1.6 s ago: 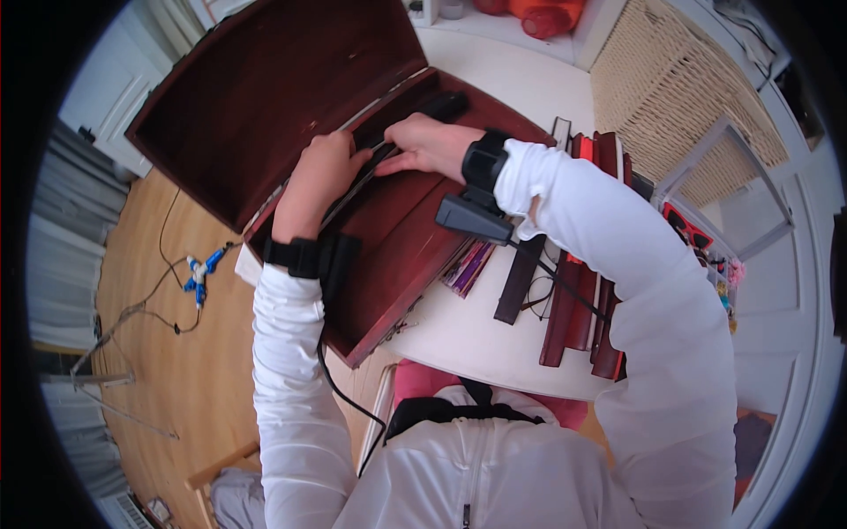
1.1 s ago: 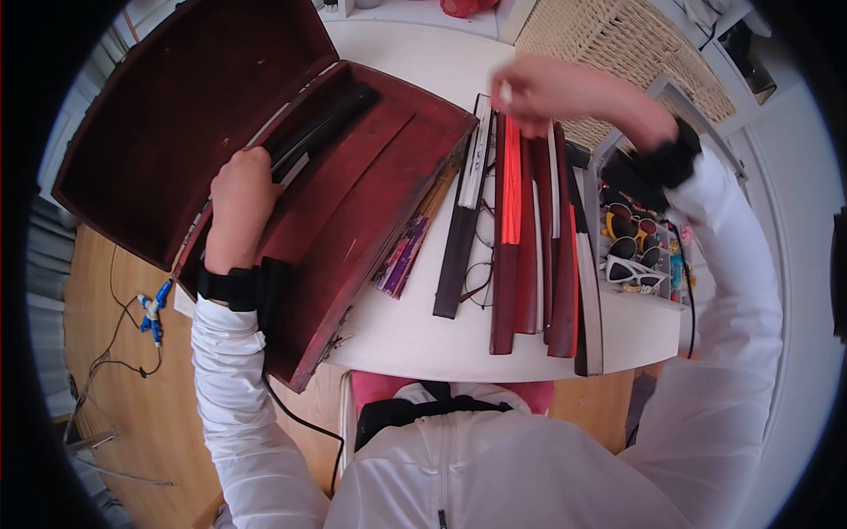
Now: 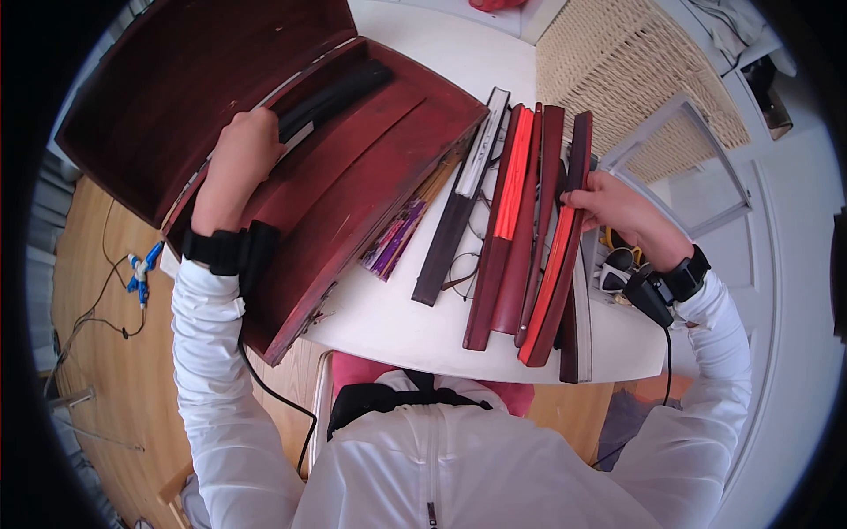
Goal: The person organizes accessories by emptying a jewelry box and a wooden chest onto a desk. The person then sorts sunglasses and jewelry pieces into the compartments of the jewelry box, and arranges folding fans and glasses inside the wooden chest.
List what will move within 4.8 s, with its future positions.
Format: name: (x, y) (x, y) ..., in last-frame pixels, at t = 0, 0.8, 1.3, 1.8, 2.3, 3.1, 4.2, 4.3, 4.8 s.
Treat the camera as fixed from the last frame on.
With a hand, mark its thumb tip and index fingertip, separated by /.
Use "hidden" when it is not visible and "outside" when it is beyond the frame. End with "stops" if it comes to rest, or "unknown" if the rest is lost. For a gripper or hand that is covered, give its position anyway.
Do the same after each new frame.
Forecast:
black folding fan: (299, 124) (289, 106) stops
maroon and red folding fan: (562, 241) (356, 81) (315, 121) (308, 136) (297, 141) (294, 122) (311, 115) stops
maroon and white folding fan: (544, 222) (544, 222) (544, 222) (544, 222) (551, 227) (320, 142) (314, 137) (309, 142) (318, 132)
maroon and white folding fan: (524, 227) (524, 227) (524, 227) (524, 227) (524, 227) (524, 227) (526, 220) (528, 221) (442, 49)
left hand: (275, 146)/(266, 145) (266, 117)/(265, 150) (248, 136)/(257, 130) (277, 156)/(268, 140) (275, 154)/(265, 153) (288, 91)/(272, 145) (284, 170)/(270, 147) (287, 169)/(271, 149) (274, 161)/(274, 144)
right hand: (563, 198)/(562, 194) (335, 136)/(331, 126) (283, 170)/(278, 167) (528, 104)/(540, 108) (555, 193)/(556, 196) (332, 133)/(319, 132) (514, 215)/(543, 239) (518, 215)/(532, 234) (566, 79)/(538, 46)

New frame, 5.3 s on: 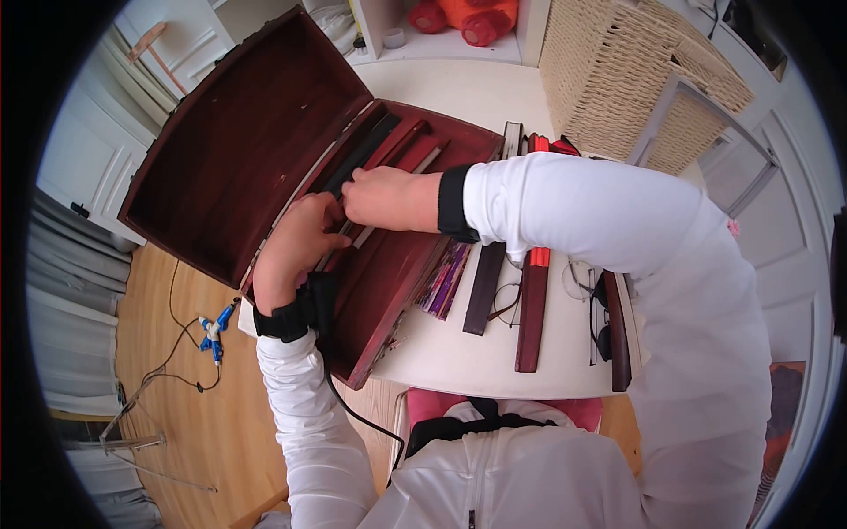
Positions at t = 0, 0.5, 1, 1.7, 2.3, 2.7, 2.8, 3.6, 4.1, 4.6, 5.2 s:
maroon and white folding fan: (386, 205) (373, 216) (363, 224) (376, 210) stops
maroon and bright red folding fan: (536, 267) (536, 267) (557, 232) (439, 146) (375, 237) (376, 235) (376, 234) (383, 232) (388, 212) stops
dark and white folding fan: (490, 258) (490, 258) (490, 258) (490, 258) (490, 258) (492, 233) (488, 231) (467, 263) (411, 208) (404, 236) (398, 238)
large dark brown and white folding fan: (619, 304) (619, 304) (619, 304) (619, 304) (619, 304) (619, 304) (619, 304) (619, 304) (619, 304) (619, 304) (599, 281)
left hand: (344, 240)/(335, 220) (349, 232)/(344, 222) (340, 231)/(345, 223) (334, 237)/(336, 234) (362, 248)/(347, 232) (363, 247)/(346, 235) (364, 248)/(348, 235) (374, 234)/(372, 227) (365, 208)/(372, 229) (372, 260)/(371, 246) (380, 260)/(371, 248)
right hand: (374, 209)/(370, 204) (531, 238)/(573, 247) (538, 212)/(545, 215) (455, 125)/(435, 117) (400, 187)/(401, 160) (497, 211)/(522, 215) (488, 204)/(516, 214) (451, 179)/(459, 166) (409, 172)/(427, 167) (411, 212)/(404, 211) (609, 342)/(622, 292)

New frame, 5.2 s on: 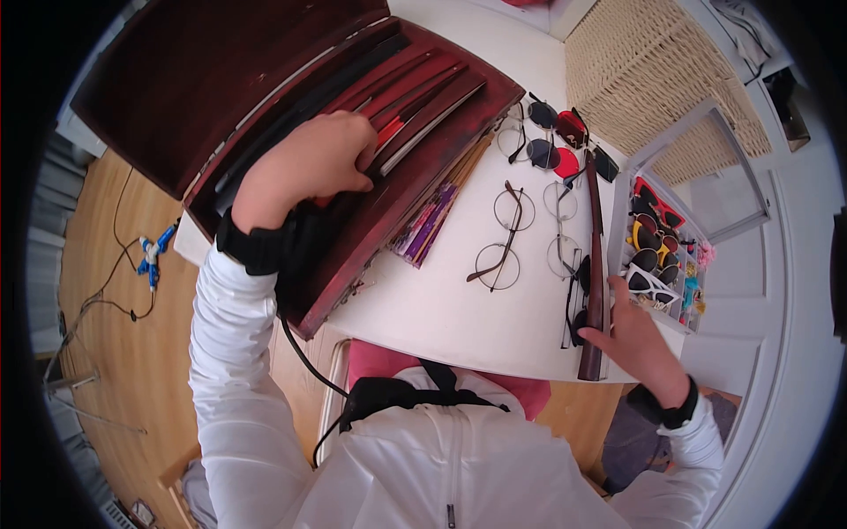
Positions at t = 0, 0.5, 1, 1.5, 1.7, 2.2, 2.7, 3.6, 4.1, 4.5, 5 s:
dark and white folding fan: (384, 164) (389, 158) (392, 155) (389, 157) (388, 169) (387, 195) stops
large dark brown and white folding fan: (597, 264) (594, 269) (604, 251) (463, 105) (404, 141) (399, 187) (413, 174) (377, 232) stops
purple floral bamboo folding fan: (437, 208) (437, 208) (437, 208) (437, 208) (437, 208) (437, 208) (439, 220) (570, 31) (294, 184) (307, 215) (231, 226)
left hand: (359, 186)/(351, 170) (362, 185)/(361, 166) (364, 181)/(371, 174) (376, 133)/(370, 169) (376, 122)/(367, 164) (386, 193)/(372, 172) (375, 242)/(378, 203) (354, 287)/(366, 254) (365, 312)/(369, 258) (348, 323)/(354, 277) (167, 247)/(194, 193)
right hand: (590, 329)/(612, 282) (620, 299)/(598, 256) (620, 248)/(609, 239) (516, 80)/(490, 62) (453, 118)/(430, 107) (436, 139)/(438, 129) (493, 188)/(486, 181) (603, 102)/(597, 83) (357, 166)/(352, 153) (365, 209)/(346, 196) (264, 289)/(261, 290)

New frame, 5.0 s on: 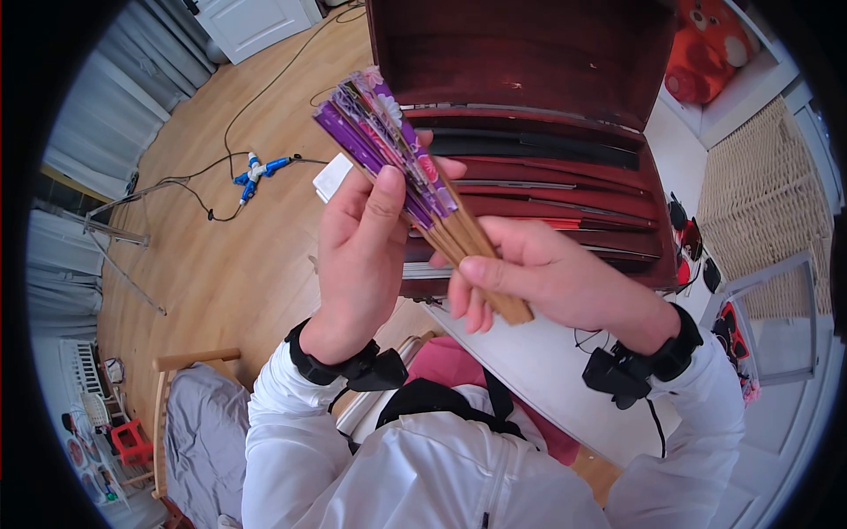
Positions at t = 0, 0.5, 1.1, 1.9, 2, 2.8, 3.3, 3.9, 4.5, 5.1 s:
purple floral bamboo folding fan: (417, 189) (425, 161) (398, 179) (564, 161) (573, 198) (589, 265) (569, 263) stops
round black sunglasses: (643, 382) (643, 382) (643, 382) (643, 382) (643, 382) (643, 382) (642, 377) (655, 382) (610, 134) (608, 148)
left hand: (388, 173)/(421, 143) (381, 100)/(429, 95) (401, 158)/(386, 132) (519, 201)/(529, 169) (532, 225)/(541, 183) (561, 279)/(580, 257) (595, 319)/(622, 295) (624, 395)/(627, 376) (584, 133)/(576, 124) (652, 154)/(642, 126)
right hand: (465, 261)/(441, 259) (470, 264)/(460, 271) (393, 242)/(408, 248) (659, 241)/(643, 219) (706, 252)/(692, 230) (680, 372)/(682, 353) (682, 373)/(682, 357) (669, 389)/(677, 375) (623, 144)/(625, 132) (718, 220)/(718, 202)

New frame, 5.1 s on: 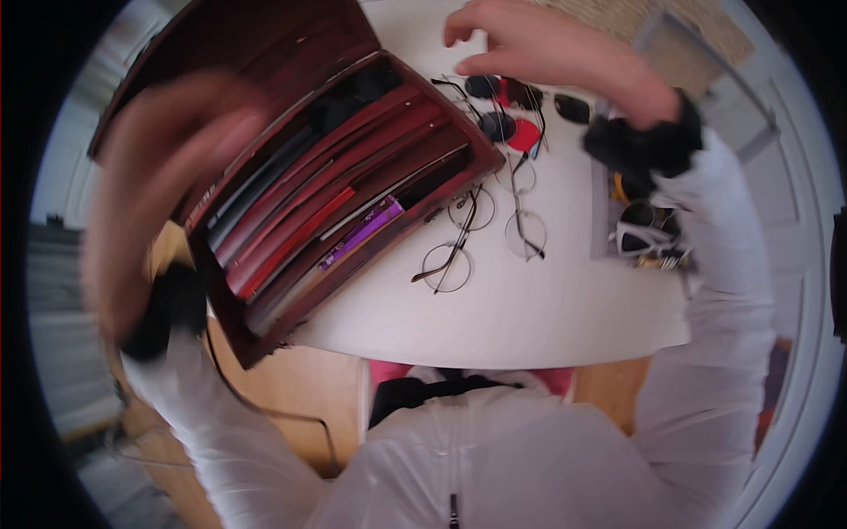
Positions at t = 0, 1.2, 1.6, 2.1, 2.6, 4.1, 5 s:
silver round clear glasses: (521, 208) (529, 229) (372, 88) (350, 111) (355, 112) (352, 103) (352, 103)
red-lens round sunglasses: (520, 115) (520, 115) (520, 115) (520, 115) (520, 115) (571, 98) (367, 140)
left hand: (305, 102)/(294, 82) (176, 501)/(197, 488) unknown
right hand: (473, 63)/(468, 44) (542, 221)/(541, 218) (391, 84)/(386, 73) (363, 113)/(361, 97) (403, 97)/(410, 78) (592, 95)/(606, 95) (401, 115)/(393, 102)

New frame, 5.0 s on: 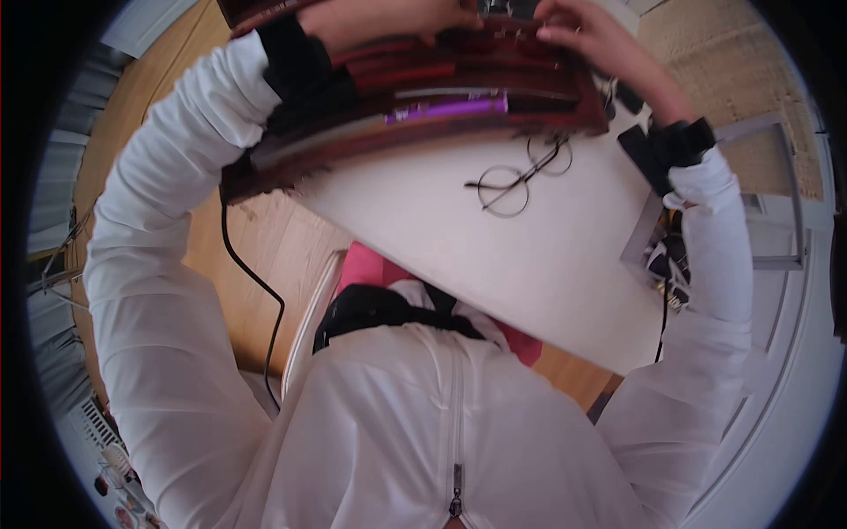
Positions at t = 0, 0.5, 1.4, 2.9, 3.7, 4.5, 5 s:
silver round clear glasses: (500, 1) (500, 1) (500, 1) (500, 1) outside outside outside
square gold-framed sunglasses: (622, 93) (622, 93) (650, 110) (558, 23) (523, 64) stops
round metal-framed dark sunglasses: (610, 92) (610, 92) (610, 92) (610, 92) (610, 92) hidden outside
left hand: (477, 21)/(462, 18) (488, 34)/(467, 2) (663, 86)/(624, 67) (508, 26)/(484, 28) (467, 9)/outside outside/(649, 14) outside
right hand: (539, 38)/(537, 25) (579, 38)/(581, 23) (674, 86)/(674, 83) (597, 24)/(579, 10) (588, 27)/(590, 24) outside/(703, 2) unknown

